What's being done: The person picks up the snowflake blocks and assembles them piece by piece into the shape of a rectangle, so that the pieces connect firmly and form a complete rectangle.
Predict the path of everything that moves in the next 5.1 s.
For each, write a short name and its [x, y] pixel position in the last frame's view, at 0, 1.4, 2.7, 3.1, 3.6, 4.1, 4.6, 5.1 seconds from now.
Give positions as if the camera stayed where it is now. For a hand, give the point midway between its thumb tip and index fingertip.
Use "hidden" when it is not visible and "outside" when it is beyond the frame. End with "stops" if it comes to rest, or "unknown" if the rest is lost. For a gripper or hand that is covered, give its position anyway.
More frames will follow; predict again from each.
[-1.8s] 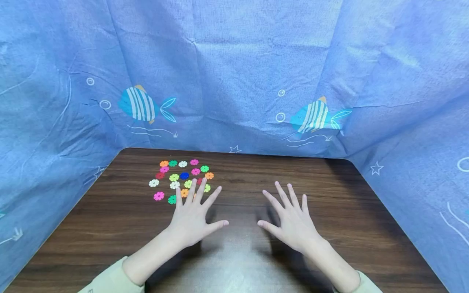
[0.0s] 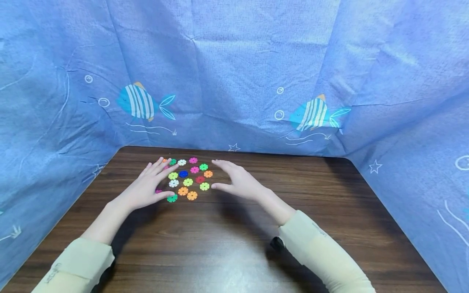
green snowflake block: [172, 198] [173, 196] [186, 186] [206, 182] [230, 177] [240, 181] [240, 185] [243, 190]
orange snowflake block: [192, 195] [192, 195] [225, 190] [243, 187] [253, 182] [249, 184] [248, 188] [249, 191]
left hand: [174, 181] [171, 197] [186, 185] [204, 182] [228, 178] [238, 183] [240, 186] [243, 190]
right hand: [211, 174] [191, 196] [224, 190] [240, 187] [252, 181] [249, 181] [248, 185] [248, 189]

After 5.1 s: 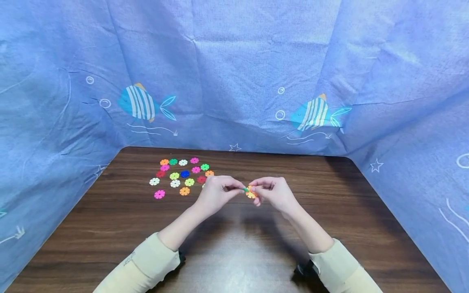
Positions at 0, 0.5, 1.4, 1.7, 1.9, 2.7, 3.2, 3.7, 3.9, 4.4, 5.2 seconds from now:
orange snowflake block: [251, 192] [253, 195] [260, 193] [260, 194] [261, 193] [260, 193] [262, 194] [259, 190] [258, 191] [255, 192] [252, 192]
orange snowflake block: [185, 191] [185, 191] [185, 191] [185, 191] [185, 191] [185, 190] [189, 187] [201, 179] [208, 178] [219, 183] [233, 189]
left hand: [245, 190] [248, 193] [197, 180] [187, 183] [185, 187] [185, 192] [189, 187] [201, 178] [207, 178] [218, 181] [231, 187]

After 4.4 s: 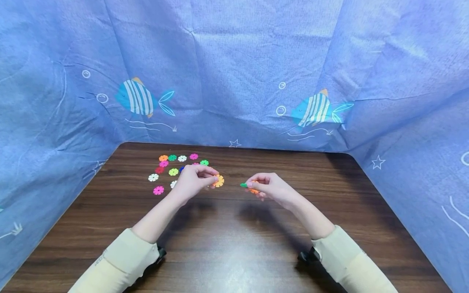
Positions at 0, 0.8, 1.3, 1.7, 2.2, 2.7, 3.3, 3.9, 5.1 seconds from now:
green snowflake block: [244, 185] [241, 187] [241, 190] [243, 192] [245, 191] [255, 184] [260, 181] hidden [263, 182]
orange snowflake block: [254, 190] [252, 189] [252, 192] [253, 193] [256, 192] [263, 185] [268, 186] [271, 182] [271, 182]
orange snowflake block: [218, 181] [232, 186] [234, 190] [237, 193] [239, 192] [247, 184] [252, 178] stops
left hand: [218, 178] [230, 184] [232, 188] [235, 191] [234, 189] [215, 181] [180, 181] [163, 187] [160, 186]
right hand: [247, 187] [243, 190] [243, 193] [244, 195] [246, 193] [254, 184] [257, 177] [256, 179] [256, 183]

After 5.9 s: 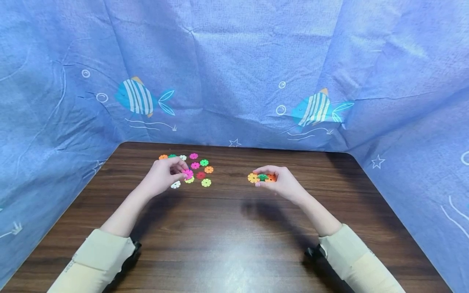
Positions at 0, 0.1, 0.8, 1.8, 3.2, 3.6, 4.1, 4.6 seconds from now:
green snowflake block: [262, 177] [262, 176] [257, 174] [252, 178] [258, 180] [262, 178] stops
orange snowflake block: [271, 178] [270, 177] [266, 176] [261, 179] [267, 181] stops
orange snowflake block: [253, 177] [252, 177] [247, 175] [243, 180] [249, 183] [253, 182] stops
pink snowflake block: [188, 174] [194, 172] [215, 169] [234, 180] [239, 181] [243, 180] stops
left hand: [186, 174] [190, 172] [214, 168] [234, 179] [232, 180] [217, 173] [209, 177] [207, 182]
right hand: [255, 180] [254, 179] [248, 177] [242, 181] [248, 185] [253, 183] stops

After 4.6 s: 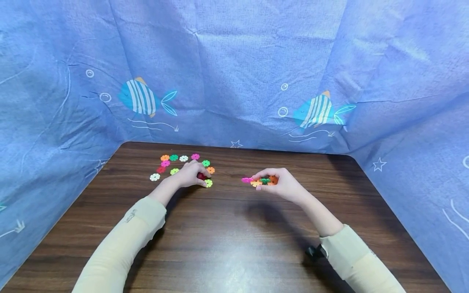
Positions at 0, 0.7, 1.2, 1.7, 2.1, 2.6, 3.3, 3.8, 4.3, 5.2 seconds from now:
yellow snowflake block: [208, 183] [208, 183] [209, 184] [214, 178] [221, 174] [229, 178] [234, 181] [234, 183] stops
left hand: [208, 183] [208, 185] [209, 183] [214, 177] [220, 174] [228, 175] [232, 179] stops

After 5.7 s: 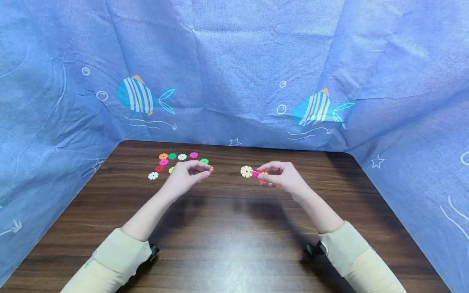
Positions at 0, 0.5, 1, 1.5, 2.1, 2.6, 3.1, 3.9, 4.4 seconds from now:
green snowflake block: hidden [272, 186] [273, 188] [272, 189] [272, 189] [272, 183] [271, 178] stops
white snowflake block: [175, 183] [175, 183] [175, 183] [175, 183] [176, 180] [188, 170] [207, 167] [228, 172] [233, 176]
left hand: [210, 172] [187, 178] [178, 184] [176, 184] [177, 181] [188, 171] [208, 166] [230, 170] [235, 174]
right hand: [258, 174] [261, 179] [259, 181] [259, 182] [260, 181] [258, 179] [254, 178] [249, 179] [248, 180]

